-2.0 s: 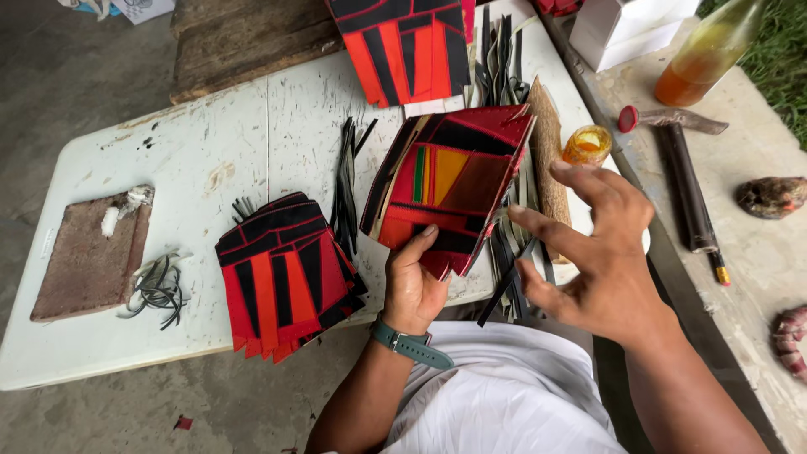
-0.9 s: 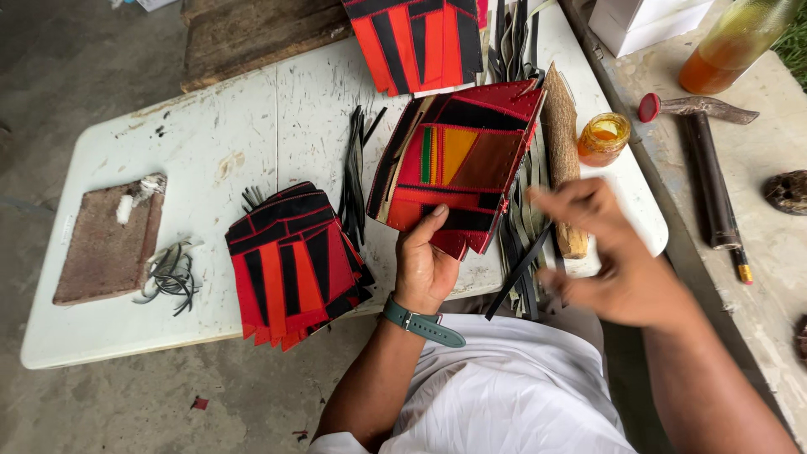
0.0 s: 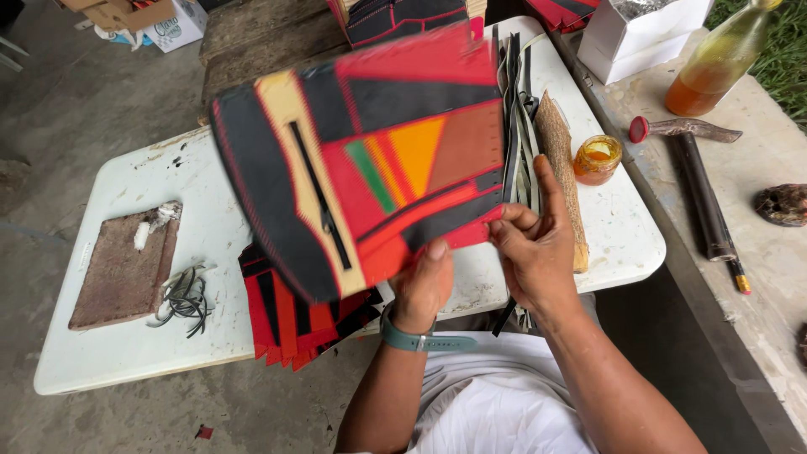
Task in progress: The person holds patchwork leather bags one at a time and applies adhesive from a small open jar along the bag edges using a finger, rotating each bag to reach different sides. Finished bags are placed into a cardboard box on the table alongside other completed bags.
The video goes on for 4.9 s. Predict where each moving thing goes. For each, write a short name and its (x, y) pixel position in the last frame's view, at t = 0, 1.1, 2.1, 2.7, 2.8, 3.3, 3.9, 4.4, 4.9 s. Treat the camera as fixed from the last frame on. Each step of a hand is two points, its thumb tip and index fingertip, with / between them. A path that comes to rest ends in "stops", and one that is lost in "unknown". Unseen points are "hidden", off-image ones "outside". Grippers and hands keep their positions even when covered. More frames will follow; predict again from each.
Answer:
patchwork leather bag with tan zipper strip: (368, 164) (441, 171) (439, 170) (435, 175) (429, 173) (452, 182) (462, 209) (397, 196) (416, 192)
left hand: (437, 248)/(407, 207) (436, 229)/(430, 203) (438, 227)/(435, 201) (434, 232)/(429, 208) (430, 228)/(423, 206) (436, 230)/(448, 218) (436, 263)/(449, 239) (417, 260)/(391, 224) (438, 254)/(423, 229)
right hand: (497, 226)/(542, 161) (494, 312)/(486, 262) (506, 327)/(493, 260) (495, 297)/(490, 241) (488, 303)/(478, 252) (502, 304)/(482, 240) (531, 265)/(528, 197) (604, 188)/(606, 148) (587, 186)/(593, 147)

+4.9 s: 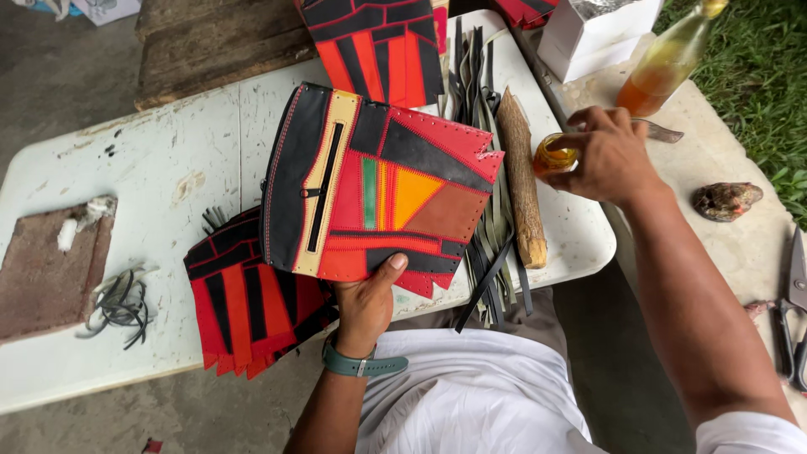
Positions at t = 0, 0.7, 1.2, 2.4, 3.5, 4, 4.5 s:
patchwork leather bag with tan zipper strip: (378, 193) (379, 191) (384, 198) (357, 188) (360, 176) (368, 167) (379, 179)
left hand: (402, 258)/(386, 232) (399, 259)/(383, 233) (404, 269)/(389, 241) (396, 254)/(385, 238) (403, 239)/(384, 216) (409, 237)/(393, 214) (414, 252)/(402, 231)
right hand: (547, 189)/(552, 151) (558, 208)/(556, 170) (531, 242)/(519, 167) (487, 275)/(475, 190) (576, 171)/(573, 155) (565, 168)/(564, 149) (536, 230)/(516, 135)

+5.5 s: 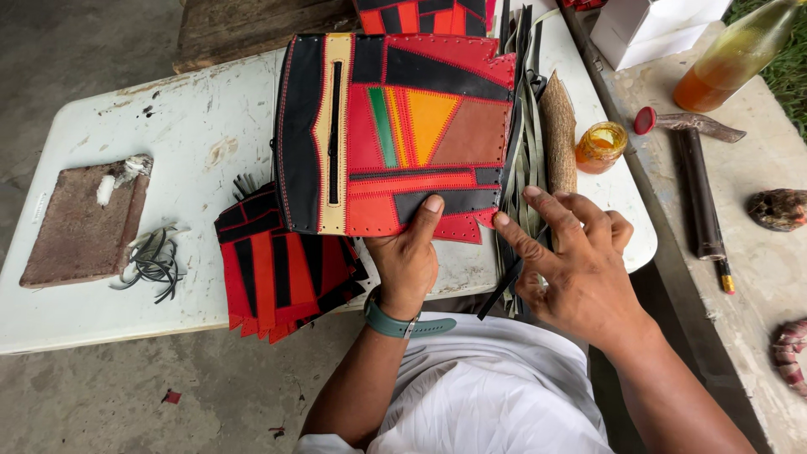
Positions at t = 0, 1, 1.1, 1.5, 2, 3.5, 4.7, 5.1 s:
patchwork leather bag with tan zipper strip: (393, 134) (381, 138) (381, 136) (385, 131) (384, 133) (393, 132) (407, 144) (410, 146)
left hand: (436, 200)/(411, 175) (444, 211)/(429, 188) (444, 209)/(430, 185) (449, 206)/(433, 181) (448, 211)/(423, 180) (449, 210)/(435, 190) (461, 221)/(456, 203) (460, 221)/(457, 204)
right hand: (536, 270)/(497, 219) (636, 147)/(595, 142) (655, 161)/(605, 143) (612, 258)/(607, 185) (524, 314)/(520, 217) (536, 285)/(511, 248) (535, 326)/(504, 233) (531, 313)/(498, 221)

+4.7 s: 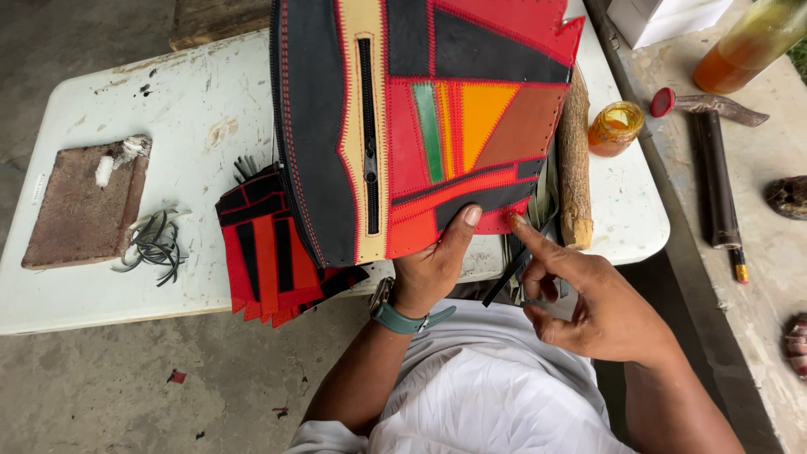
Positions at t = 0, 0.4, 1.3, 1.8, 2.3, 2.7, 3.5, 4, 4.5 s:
patchwork leather bag with tan zipper strip: (419, 129) (422, 130) (411, 124) (408, 124) (400, 121) (475, 137) (394, 169) (396, 97) (467, 146)
left hand: (474, 210)/(469, 191) (473, 210)/(470, 192) (464, 204)/(458, 189) (455, 203)/(446, 182) (450, 200)/(440, 179) (471, 257)/(458, 197) (390, 209)/(377, 188) (374, 196)/(345, 156) (407, 206)/(414, 195)
right hand: (545, 319)/(517, 223) (543, 305)/(511, 210) (539, 296)/(514, 227) (521, 290)/(506, 223) (541, 265)/(542, 209) (567, 187)/(589, 99) (650, 140)/(608, 119) (680, 175)/(644, 139) (604, 221)/(622, 151)

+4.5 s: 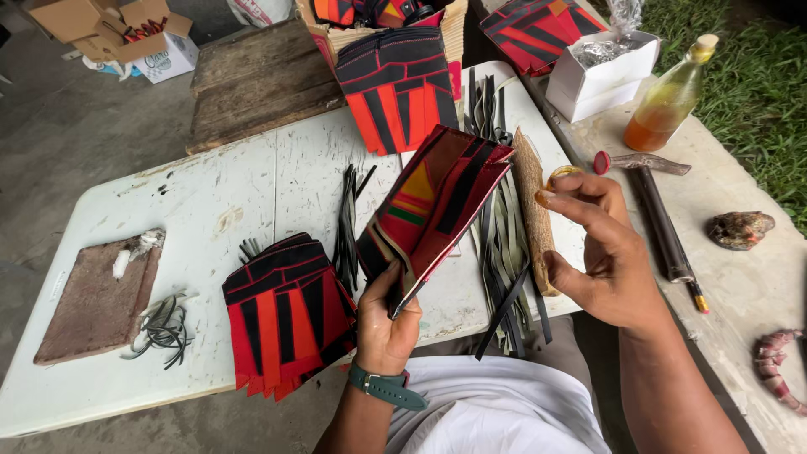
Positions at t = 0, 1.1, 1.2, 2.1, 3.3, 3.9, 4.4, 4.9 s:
patchwork leather bag with tan zipper strip: (435, 212) (457, 245) (464, 251) (431, 221) (422, 211) (448, 213) (446, 217) (445, 224)
left hand: (389, 267)/(394, 258) (431, 304)/(436, 284) (440, 304)/(439, 282) (403, 287)/(400, 265) (399, 271)/(398, 248) (416, 269)/(412, 254) (416, 273)/(413, 249) (411, 273)/(408, 257)
right hand: (547, 264)/(543, 207) (537, 229)/(547, 175) (534, 219)/(554, 170) (528, 243)/(541, 180) (559, 218)/(559, 183) (580, 263)/(574, 200) (534, 306)/(508, 214) (509, 310)/(500, 215)

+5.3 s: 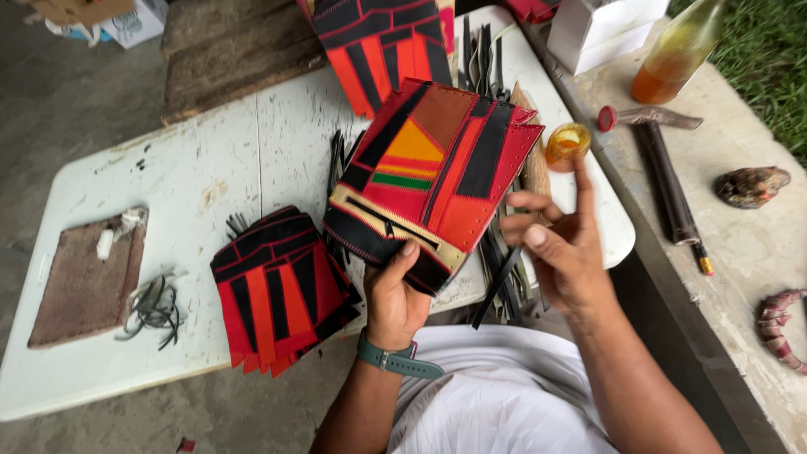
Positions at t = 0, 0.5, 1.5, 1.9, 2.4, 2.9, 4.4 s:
patchwork leather bag with tan zipper strip: (432, 179) (419, 153) (431, 192) (371, 156) (407, 168) (423, 177) (416, 171)
left hand: (412, 248)/(401, 213) (414, 243)/(400, 218) (403, 245)/(399, 226) (372, 226)/(363, 212) (390, 229)/(381, 207) (403, 230)/(398, 211) (396, 232)/(393, 217)
right hand: (525, 236)/(573, 151) (477, 216)/(503, 146) (470, 274)/(475, 206) (574, 165)/(579, 133) (571, 163)/(574, 130) (470, 296)/(451, 225) (540, 171)/(554, 133)

